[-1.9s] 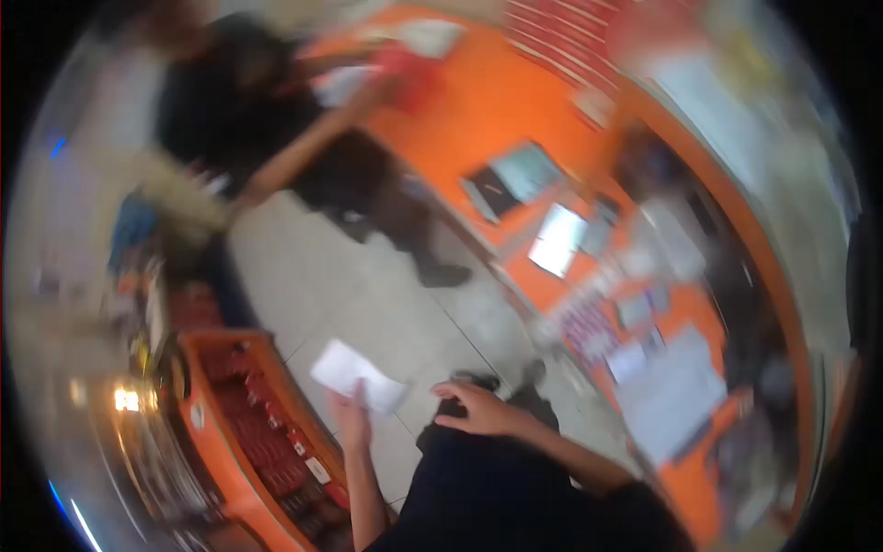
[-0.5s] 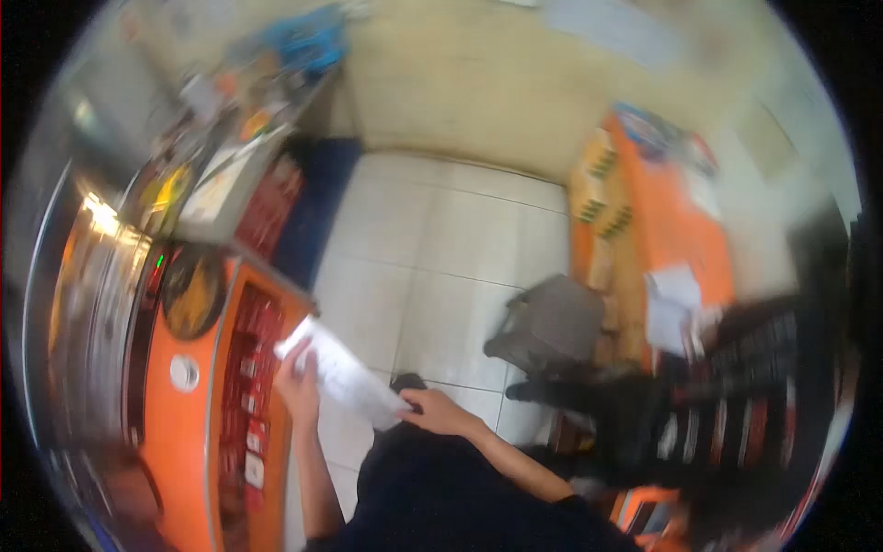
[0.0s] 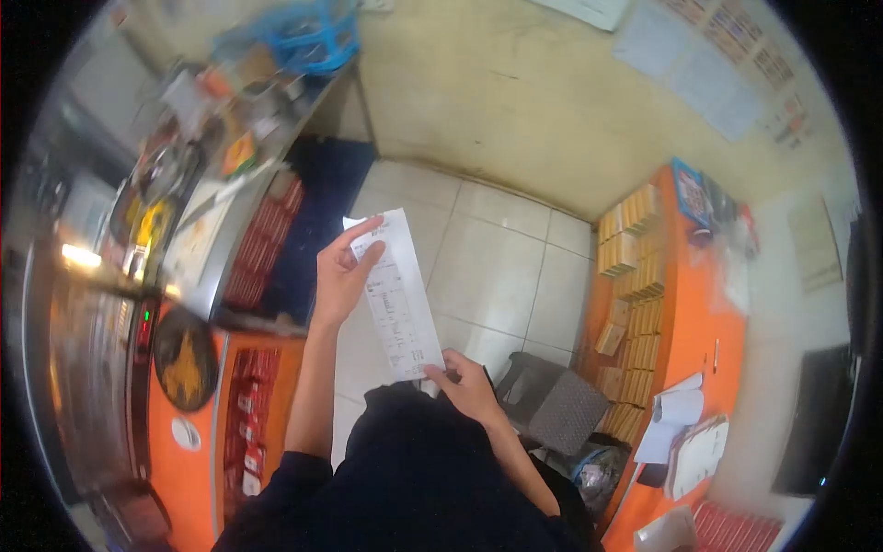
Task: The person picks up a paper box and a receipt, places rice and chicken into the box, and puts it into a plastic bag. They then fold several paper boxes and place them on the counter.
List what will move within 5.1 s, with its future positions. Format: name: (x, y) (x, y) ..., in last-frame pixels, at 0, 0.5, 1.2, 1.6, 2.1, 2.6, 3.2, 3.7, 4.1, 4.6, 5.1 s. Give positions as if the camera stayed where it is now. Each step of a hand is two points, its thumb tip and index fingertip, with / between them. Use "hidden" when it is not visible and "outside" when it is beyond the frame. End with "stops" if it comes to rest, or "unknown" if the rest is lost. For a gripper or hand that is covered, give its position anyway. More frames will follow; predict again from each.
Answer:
white paper receipt: (396, 294) (501, 182) (324, 324) (383, 321) (389, 299) (388, 296) (385, 293) (290, 217) (272, 197) (287, 220) (364, 259)
red and cream paper box: hidden hidden hidden hidden (251, 227) (250, 226) (253, 229) (262, 237) (277, 238) stops
red and cream paper box: hidden hidden hidden hidden (255, 261) (255, 261) (255, 261) (255, 261) (259, 236) (262, 249) (257, 235)
left hand: (383, 248)/(382, 221) (487, 141)/(490, 134) (324, 343)/(314, 339) (386, 322)/(382, 319) (394, 299)/(391, 296) (395, 293)/(392, 291) (391, 289)/(388, 286) (266, 227)/(262, 228) (253, 211)/(248, 218) (275, 227)/(274, 229) (364, 264)/(360, 262)
right hand: (430, 369)/(432, 365) (528, 243)/(524, 241) (378, 270)/(373, 271) (310, 224)/(298, 226) (250, 226)/(236, 216) (252, 226)/(245, 221) (261, 232)/(251, 233) (271, 229)/(267, 225) (297, 223)/(294, 223) (291, 228)/(286, 230) (284, 234)/(280, 233)

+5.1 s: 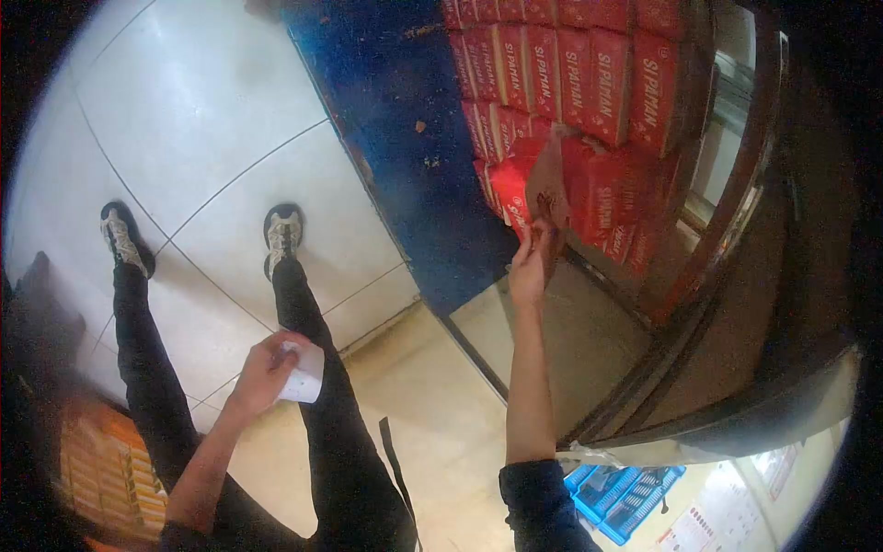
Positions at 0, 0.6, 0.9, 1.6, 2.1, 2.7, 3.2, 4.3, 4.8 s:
white paper receipt: (301, 373) (421, 204) (519, 241) (487, 172) (563, 192) (587, 247) (575, 222) (299, 217) (160, 234)
red and cream paper box: (531, 190) (504, 184) (507, 165) (524, 197) (524, 297) hidden hidden (478, 260) (283, 258)
red and cream paper box: (593, 193) (555, 195) (572, 191) (568, 201) (611, 209) (609, 234) (596, 167) (606, 269) hidden
left hand: (294, 358)/(305, 347) (480, 228)/(475, 226) (539, 225)/(536, 224) (552, 176)/(546, 170) (617, 180)/(617, 178) (596, 252)/(611, 238) (599, 197)/(605, 184) (324, 160)/(330, 164) (160, 248)/(174, 234)
right hand: (525, 228)/(534, 222) (501, 218)/(510, 209) (496, 237)/(499, 227) (504, 216)/(512, 199) (508, 332)/(518, 324) (623, 222)/(638, 216) (628, 222)/(641, 216) (458, 302)/(468, 293) (315, 288)/(311, 271)

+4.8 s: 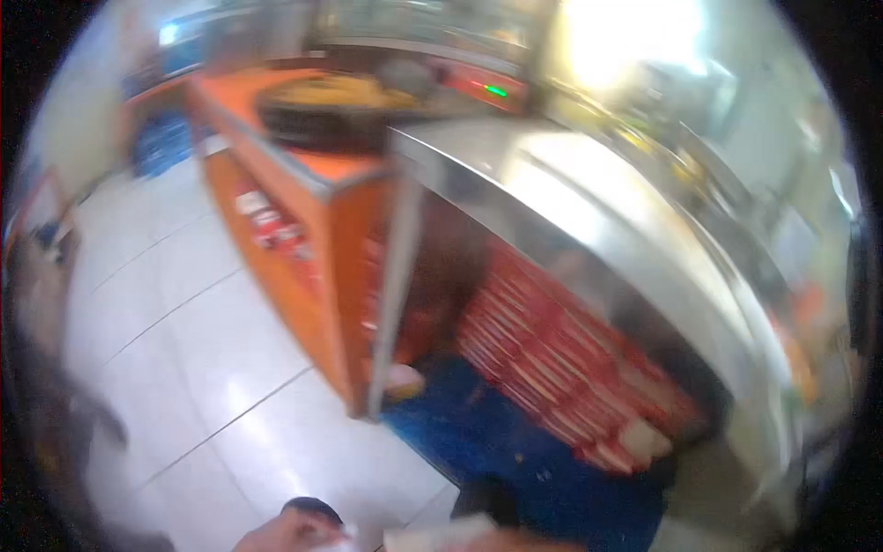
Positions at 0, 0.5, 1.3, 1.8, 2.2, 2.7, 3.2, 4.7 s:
white paper receipt: (338, 541) (144, 222) outside outside outside (214, 10) outside outside
red and cream paper box: (439, 538) (220, 276) (170, 43) (242, 73) (248, 69) stops

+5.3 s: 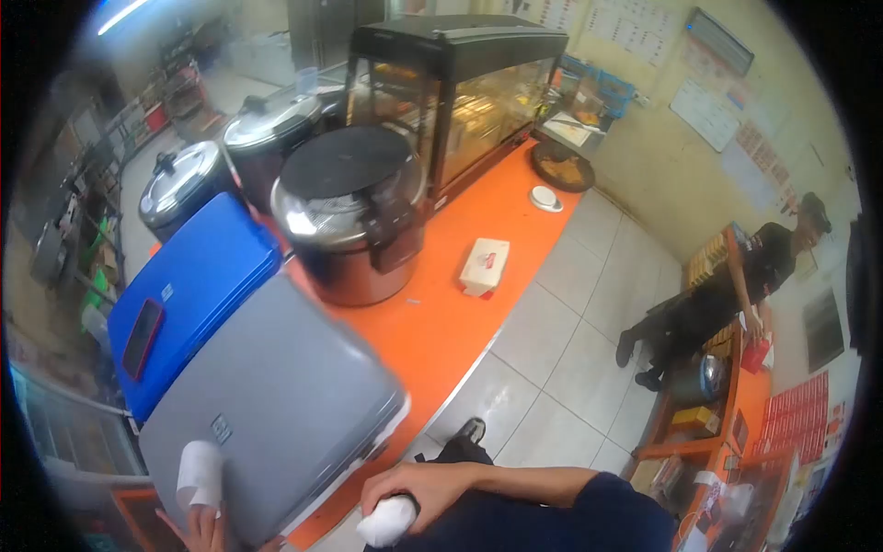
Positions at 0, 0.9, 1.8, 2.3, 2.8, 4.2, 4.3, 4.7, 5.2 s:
white paper receipt: (200, 473) (459, 244) (597, 153) (675, 173) (710, 189) (756, 240) (754, 240) (740, 228) (712, 216)
red and cream paper box: (483, 266) (483, 266) (580, 179) hidden hidden hidden hidden (506, 233) (506, 233)
white wrapped rice portion: (386, 522) (559, 264) hidden hidden hidden hidden hidden hidden hidden
left hand: (271, 538)/(217, 503) (484, 258)/(474, 249) (599, 156)/(596, 154) (676, 168)/(676, 165) (709, 187)/(712, 189) (758, 245)/(759, 247) (755, 242)/(755, 244) (738, 227)/(739, 229) (708, 213)/(707, 214)
right hand: (408, 532)/(363, 513) (556, 266)/(561, 255) (608, 184)/(601, 182) (675, 186)/(670, 190) (716, 214)/(713, 216) (762, 251)/(763, 257) (756, 251)/(758, 257) (742, 229)/(741, 238) (701, 209)/(701, 222)

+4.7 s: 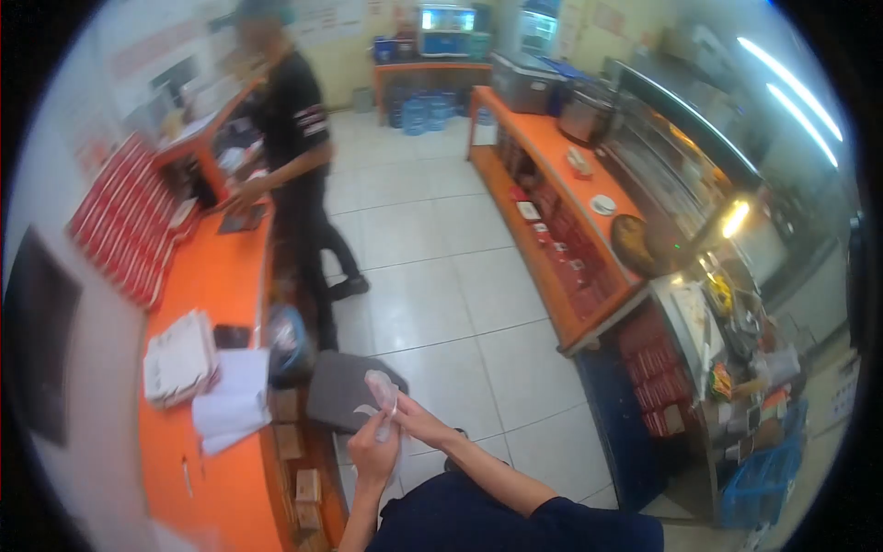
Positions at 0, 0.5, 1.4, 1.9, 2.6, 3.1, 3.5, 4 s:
white paper receipt: (382, 439) (515, 288) (551, 170) (569, 134) (599, 104) (597, 97) (613, 108) (606, 144)
left hand: (397, 419)/(391, 413) (529, 281)/(527, 279) (563, 171)/(563, 173) (577, 137)/(578, 139) (600, 103)/(605, 105) (595, 91)/(605, 91) (612, 103)/(620, 102) (603, 142)/(610, 143)
right hand: (386, 403)/(376, 379) (544, 258)/(522, 252) (566, 153)/(567, 161) (586, 126)/(589, 127) (587, 110)/(591, 116) (590, 103)/(592, 105) (605, 115)/(605, 117) (696, 199)/(701, 203)

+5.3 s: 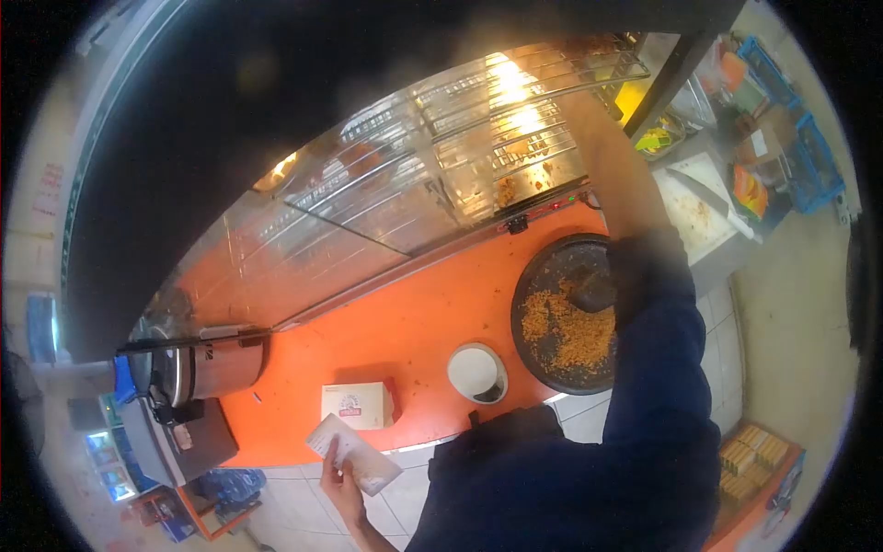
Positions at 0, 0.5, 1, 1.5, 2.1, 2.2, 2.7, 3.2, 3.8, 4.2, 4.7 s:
white paper receipt: (353, 454) (302, 415) (299, 373) (221, 452) (199, 449) (199, 444) (233, 426) (353, 439) (344, 427) (456, 455) (668, 268)
red and cream paper box: (357, 406) (357, 406) (346, 388) (325, 412) (325, 412) (325, 412) (325, 412) (328, 401) (350, 390) (519, 414) (719, 225)
fried chicken piece: hidden (592, 246) (353, 411) hidden hidden hidden hidden hidden hidden hidden hidden
food warmer sliding glass door: (435, 166) (435, 166) (435, 166) (443, 143) (458, 121) (453, 129) (481, 126) (514, 148) (502, 115) (502, 115) hidden
left hand: (348, 462)/(336, 438) (350, 429)/(328, 405) (321, 389)/(319, 377) (229, 461)/(204, 437) (203, 456)/(178, 430) (201, 452)/(177, 424) (234, 437)/(220, 413) (341, 420)/(336, 406) (335, 397)/(339, 388) (457, 409)/(462, 396) (681, 229)/(677, 217)
right hand: (513, 61)/(509, 39) (577, 254)/(589, 228) (357, 424)/(348, 416) (452, 243)/(455, 223) (441, 197)/(455, 182) (425, 210)/(436, 192) (476, 186)/(484, 170) (561, 145)/(586, 121) (539, 493)/(550, 487) (538, 528)/(539, 524) (701, 430)/(697, 425)

